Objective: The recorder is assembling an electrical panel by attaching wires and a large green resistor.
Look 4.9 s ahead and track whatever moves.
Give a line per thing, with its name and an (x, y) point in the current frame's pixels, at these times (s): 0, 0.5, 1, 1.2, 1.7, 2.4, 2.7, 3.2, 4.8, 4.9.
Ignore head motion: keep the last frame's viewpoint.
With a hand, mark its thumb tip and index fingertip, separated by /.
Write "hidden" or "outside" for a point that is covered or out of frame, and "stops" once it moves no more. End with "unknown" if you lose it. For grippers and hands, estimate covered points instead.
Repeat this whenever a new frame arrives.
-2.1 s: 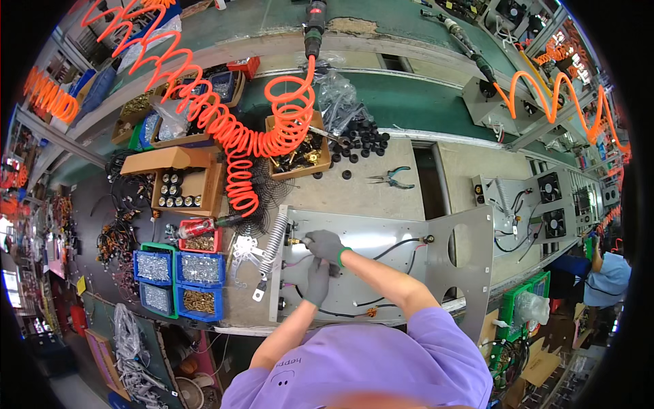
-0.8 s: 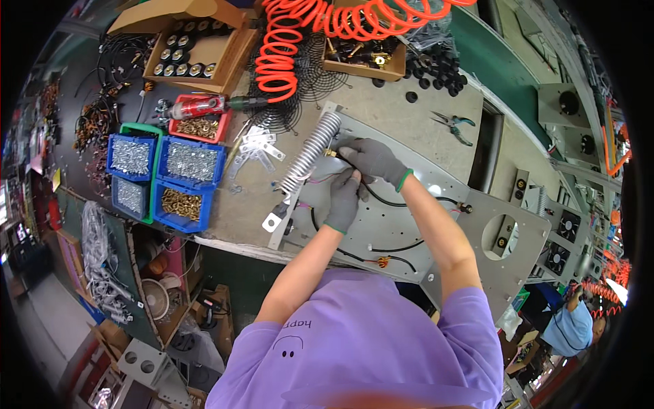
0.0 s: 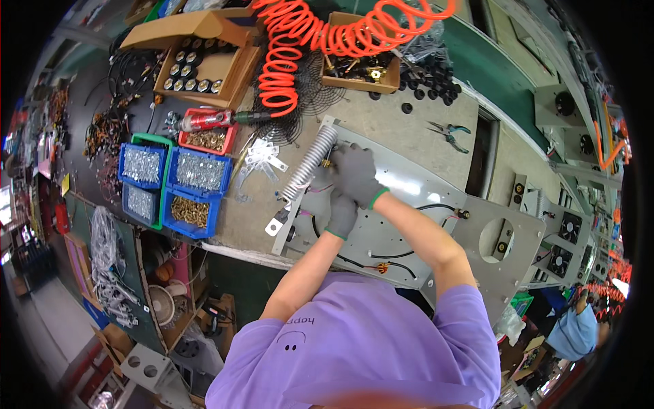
teal-handled pliers: (449, 133) (449, 133) (449, 133) (442, 132) (428, 127) (375, 131) (361, 136) (335, 188) (339, 184) (352, 143)
left hand: (350, 183)/(353, 184) (351, 187)/(354, 180) (351, 179)/(358, 181) (352, 178)/(357, 176) (340, 171)/(344, 162) (340, 171)/(346, 163) (339, 172)/(345, 164) (325, 171)/(335, 157) (332, 163)/(333, 158) (342, 170)/(348, 165)
right hand: (333, 169)/(334, 164) (337, 168)/(340, 165) (443, 126)/(456, 126) (446, 127)/(459, 131) (417, 131)/(444, 112) (398, 103)/(391, 107) (376, 103)/(370, 107) (328, 183)/(338, 166) (350, 160)/(354, 148) (357, 129)/(363, 121)

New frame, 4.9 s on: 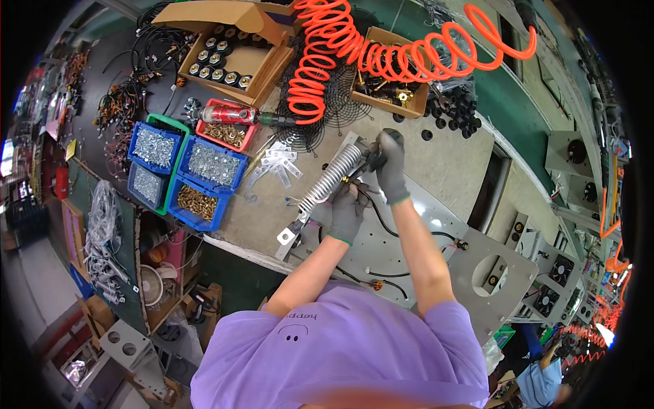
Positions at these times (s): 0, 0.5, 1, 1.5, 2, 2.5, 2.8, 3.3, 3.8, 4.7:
grey metal chassis panel: (405, 241) (405, 241) (405, 241) (405, 241) (405, 241) (405, 241) (405, 241) (405, 241) (398, 248) (406, 261)
teal-handled pliers: (369, 164) (371, 172) (347, 204) (364, 176) (375, 166) (370, 175) (364, 188) (406, 140) stops
left hand: (353, 185)/(359, 181) (349, 182)/(356, 182) (344, 176)/(350, 172) (347, 180)/(350, 177) (352, 185)/(358, 184) (352, 187)/(356, 182) (353, 181)/(364, 174) (347, 194)/(354, 192) (293, 233)/(297, 228) (279, 229)/(277, 219)
right hand: (376, 150)/(382, 142) (375, 153)/(381, 145) (356, 180)/(366, 171) (366, 168)/(376, 159) (372, 147)/(380, 139) (375, 150)/(387, 142) (349, 177)/(372, 162) (430, 135)/(421, 139) (385, 284)/(379, 280) (502, 276)/(492, 273)

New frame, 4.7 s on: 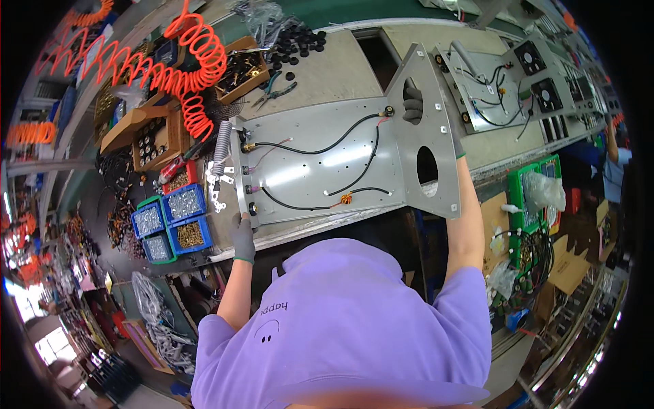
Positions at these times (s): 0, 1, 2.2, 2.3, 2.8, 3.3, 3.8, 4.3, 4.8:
grey metal chassis panel: (342, 158) (359, 188) (354, 163) (350, 166) (341, 143) (284, 146) (277, 136) (288, 138) (410, 90)
left hand: (245, 214)/(244, 210) (230, 141)/(217, 125) (317, 225)/(340, 179) (315, 272)/(319, 239) (246, 221)/(247, 216) (231, 149)/(238, 140) (292, 110)/(298, 104) (241, 70)/(244, 63) (211, 52)/(218, 47)
right hand: (433, 90)/(416, 97) (476, 181)/(461, 179) (366, 249)/(388, 226) (348, 243)/(378, 224) (268, 232)/(274, 228) (333, 190)/(366, 157) (309, 176)/(326, 147) (292, 160)/(308, 143) (431, 258)/(436, 254)

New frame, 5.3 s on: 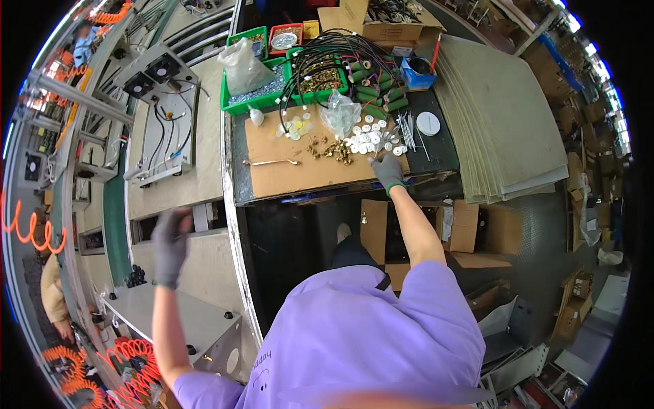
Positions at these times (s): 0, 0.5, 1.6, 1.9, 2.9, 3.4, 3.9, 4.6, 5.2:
long threaded bolt: hidden (380, 162) (342, 153) (335, 149) (320, 138) (315, 140) (313, 142) (314, 145) (321, 141)
left hand: (187, 220)/(186, 212) (357, 149)/(359, 146) (308, 125)/(311, 129) (306, 134)/(308, 127) (305, 121)/(304, 121) (297, 120)/(297, 122) stops
right hand: (371, 160)/(381, 162) (378, 172)/(383, 178) (348, 170)/(348, 174) (340, 163)/(342, 167) (329, 152)/(328, 157) (323, 152)/(323, 156) (321, 152)/(320, 154) (321, 153)/(320, 156) (329, 154)/(326, 154)

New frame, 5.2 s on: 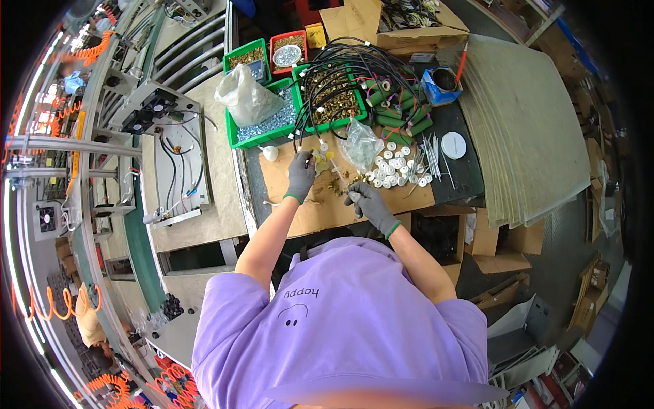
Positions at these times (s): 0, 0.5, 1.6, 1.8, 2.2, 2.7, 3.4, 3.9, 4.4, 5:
long threaded bolt: (341, 179) (336, 185) (352, 186) (352, 178) (365, 166) (412, 167) (430, 176) (412, 153) hidden hidden
large green resistor with wires: hidden hidden hidden hidden hidden hidden (409, 109) (404, 111) (428, 150) (526, 181)
white ceramic end cap: hidden hidden (337, 159) (349, 156) (371, 180) (420, 182) hidden hidden hidden hidden
left hand: (312, 157)/(311, 153) (302, 146)/(323, 147) (328, 157)/(332, 147) (341, 161)/(340, 146) (367, 169)/(366, 167) (410, 164)/(411, 154) (405, 98)/(403, 94) (381, 86)/(393, 92) (415, 129)/(417, 131) (433, 123)/(435, 110)
right hand: (351, 194)/(348, 193) (350, 198)/(348, 199) (359, 195)/(359, 198) (360, 192)/(357, 194) (384, 179)/(372, 175) (428, 184)/(414, 184) (431, 182)/(424, 185) (424, 156)/(411, 159) (449, 157)/(423, 154) (540, 195)/(518, 168)

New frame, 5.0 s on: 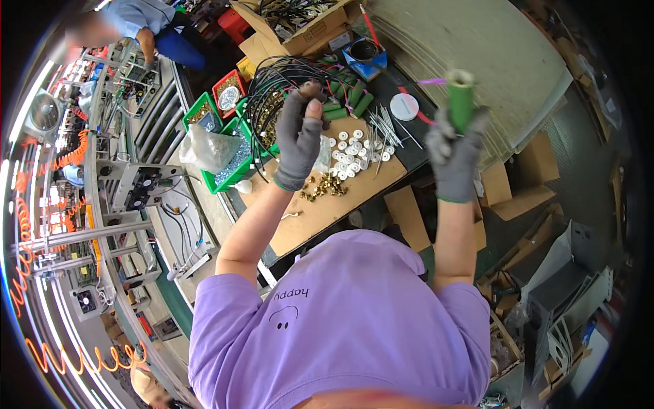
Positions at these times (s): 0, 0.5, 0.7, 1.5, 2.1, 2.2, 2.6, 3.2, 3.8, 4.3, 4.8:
large green resistor with wires: (460, 101) (574, 196) (520, 193) (388, 175) (394, 184) (401, 185) (410, 182) (404, 180) (390, 176) (373, 178) (361, 181)
white ceramic end cap: hidden hidden hidden (365, 157) (384, 173) (394, 173) (403, 170) (395, 167) (379, 162) (360, 165) (345, 169)
left hand: (320, 104)/(322, 90) (359, 172)/(361, 162) (361, 156)/(358, 153) (362, 164)/(363, 155) (371, 189)/(373, 173) (345, 181)/(344, 168) (288, 186)/(286, 178) (294, 177)/(290, 173) (290, 174)/(288, 169) (300, 169)/(308, 169) (327, 175)/(331, 172)
right hand: (485, 107)/(444, 94) (580, 212)/(564, 173) (539, 201)/(512, 179) (407, 169)/(394, 183) (409, 174)/(392, 188) (418, 177)/(396, 188) (426, 174)/(403, 185) (419, 171)/(399, 185) (404, 167)/(385, 181) (387, 170)/(375, 189) (372, 172)/(366, 191)

